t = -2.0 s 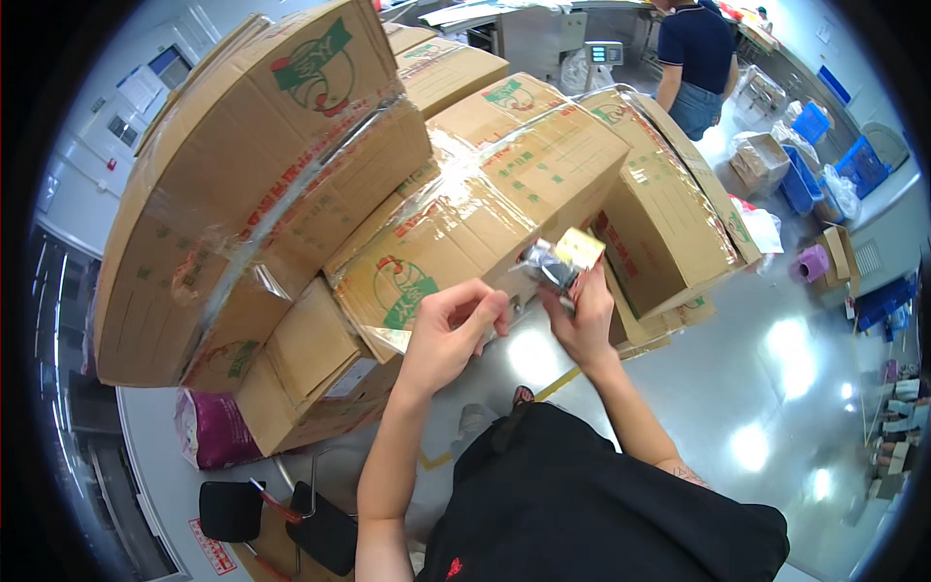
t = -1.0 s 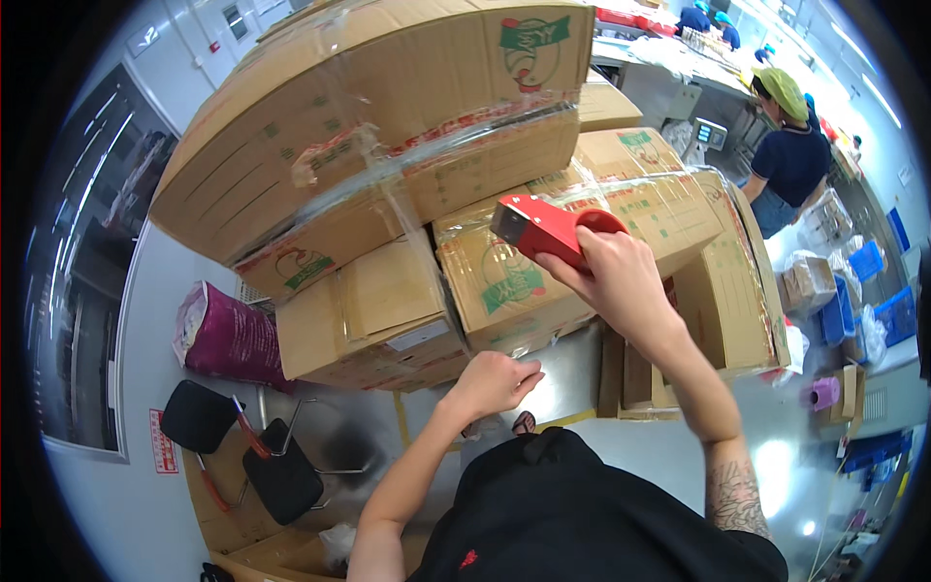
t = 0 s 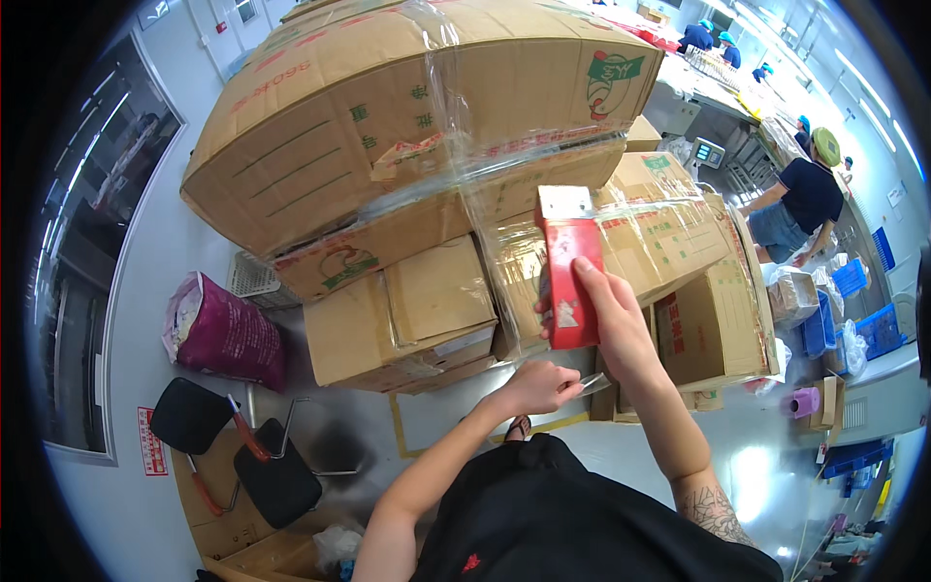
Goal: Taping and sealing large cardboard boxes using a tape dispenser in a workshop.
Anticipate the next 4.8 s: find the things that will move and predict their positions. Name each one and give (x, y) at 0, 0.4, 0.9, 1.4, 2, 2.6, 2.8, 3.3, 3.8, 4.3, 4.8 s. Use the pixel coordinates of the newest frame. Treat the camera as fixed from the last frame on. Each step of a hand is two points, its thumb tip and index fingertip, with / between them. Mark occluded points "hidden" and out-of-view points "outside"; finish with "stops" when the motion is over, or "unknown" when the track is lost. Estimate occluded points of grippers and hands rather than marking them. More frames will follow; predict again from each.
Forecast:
red tape dispenser: (569, 269) (618, 229) (618, 249) stops
strip of clear packing tape: (484, 247) (483, 244) (472, 241) (471, 232) (482, 231) (476, 226) (466, 223) (448, 218) (443, 212) (456, 231) (463, 255)
left hand: (580, 389)/(565, 390) (574, 411)/(575, 403) (543, 407)/(547, 402) (539, 387)/(542, 383) (566, 420)/(572, 422) (423, 125)/(406, 125) (421, 115)/(401, 119) (417, 102)/(411, 94) (379, 77)/(395, 69) (494, 114)/(505, 54) (498, 146)/(495, 83)
right hand: (582, 260)/(552, 288) (625, 248)/(628, 226) (625, 285)/(630, 270) (493, 234)/(497, 244) (501, 240)/(500, 243) (512, 261)/(503, 279) (493, 262)/(487, 277) (458, 226)/(458, 242) (445, 218)/(447, 237) (461, 236)/(459, 253) (480, 293)/(478, 307)

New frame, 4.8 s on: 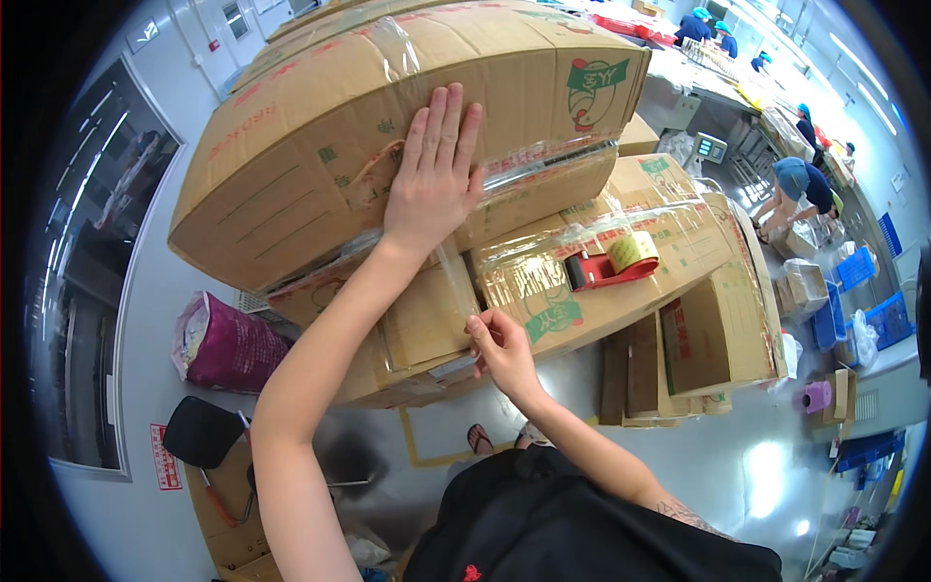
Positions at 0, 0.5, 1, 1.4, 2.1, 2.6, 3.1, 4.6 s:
large cardboard box: (407, 157) (407, 157) (407, 157) (407, 157) (412, 168) (414, 144) (392, 117) (382, 110)
strip of clear packing tape: (455, 276) (468, 281) (477, 300) (456, 276) (454, 250) stops
left hand: (480, 168)/(470, 103) (472, 188)/(477, 131) (460, 226)/(489, 182) (394, 262)/(416, 252) (222, 296)/(226, 275) (210, 267)/(225, 249) (169, 211)/(189, 192) (211, 267)/(219, 258)
right hand: (471, 316)/(470, 330) (500, 322)/(510, 338) (537, 379)/(540, 380) (521, 390)/(527, 387) (660, 234)/(651, 236) (617, 105)/(593, 103) (599, 6)/(569, 17) (635, 95)/(622, 97)

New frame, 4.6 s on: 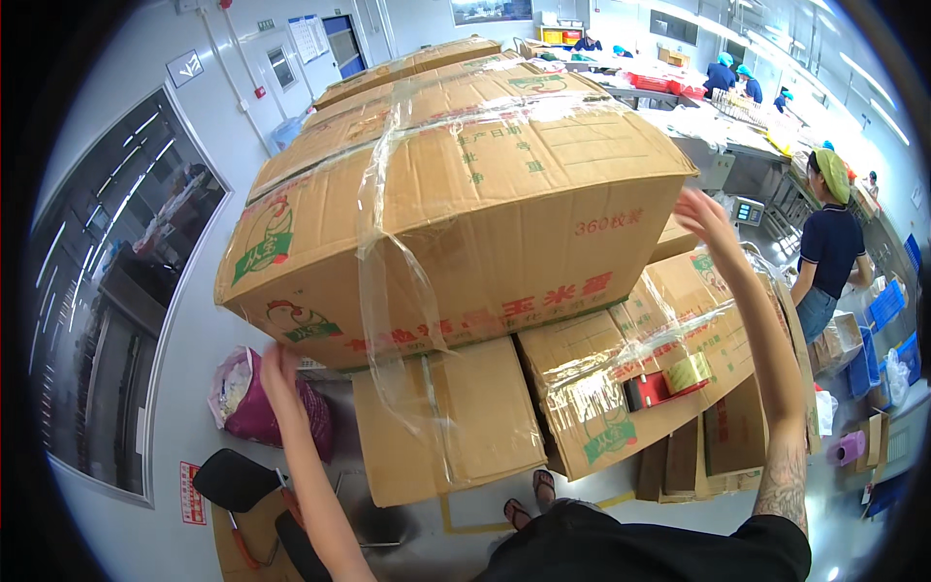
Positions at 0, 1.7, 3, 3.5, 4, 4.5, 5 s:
strip of clear packing tape: (386, 298) (384, 303) (316, 156) (259, 230) (421, 316) (445, 301) (420, 314)
left hand: (264, 354)/(271, 344) (357, 276)/(332, 277) (225, 234)/(182, 240) (175, 390)/(144, 362) (463, 514)/(463, 508) (483, 477)/(482, 476) (331, 432)/(350, 427)
right hand: (696, 201)/(682, 199) (606, 490)/(608, 474) (411, 123)/(429, 114) (426, 212)/(432, 191) (509, 364)/(481, 403) (469, 411)/(496, 412) (437, 430)/(463, 427)

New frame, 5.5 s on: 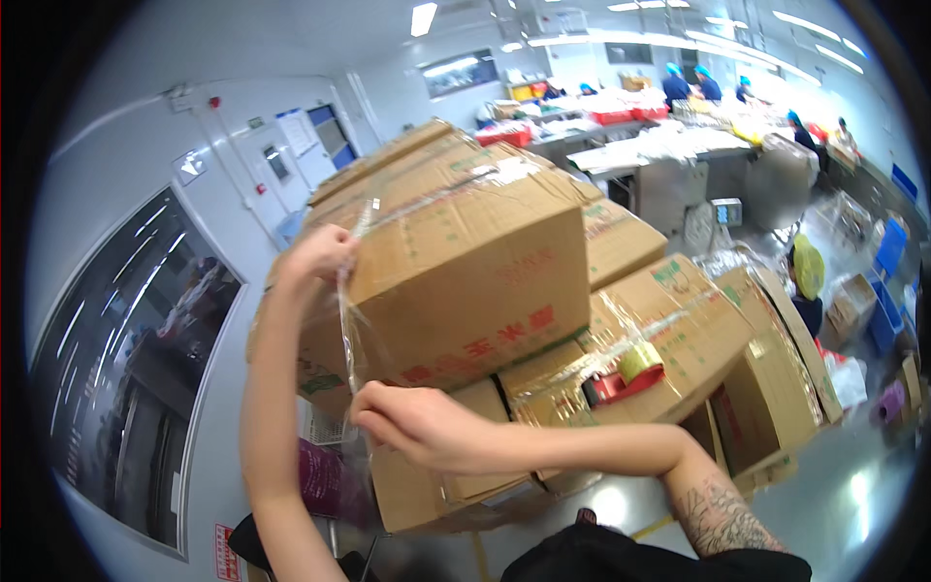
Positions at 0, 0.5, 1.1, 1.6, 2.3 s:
red tape dispenser: (624, 377) (626, 375) (638, 327) (423, 157) (340, 153)
strip of clear packing tape: (349, 327) (306, 313) (316, 316) (321, 334) (320, 322)
left hand: (360, 243)/(349, 262) (339, 217)/(336, 216) (341, 225)/(342, 223) (334, 232)/(334, 234) (331, 244)/(333, 244)
right hand: (372, 418)/(379, 412) (643, 377)/(640, 327) (670, 308)/(664, 289) (434, 118)/(422, 109) (329, 136)/(310, 129)

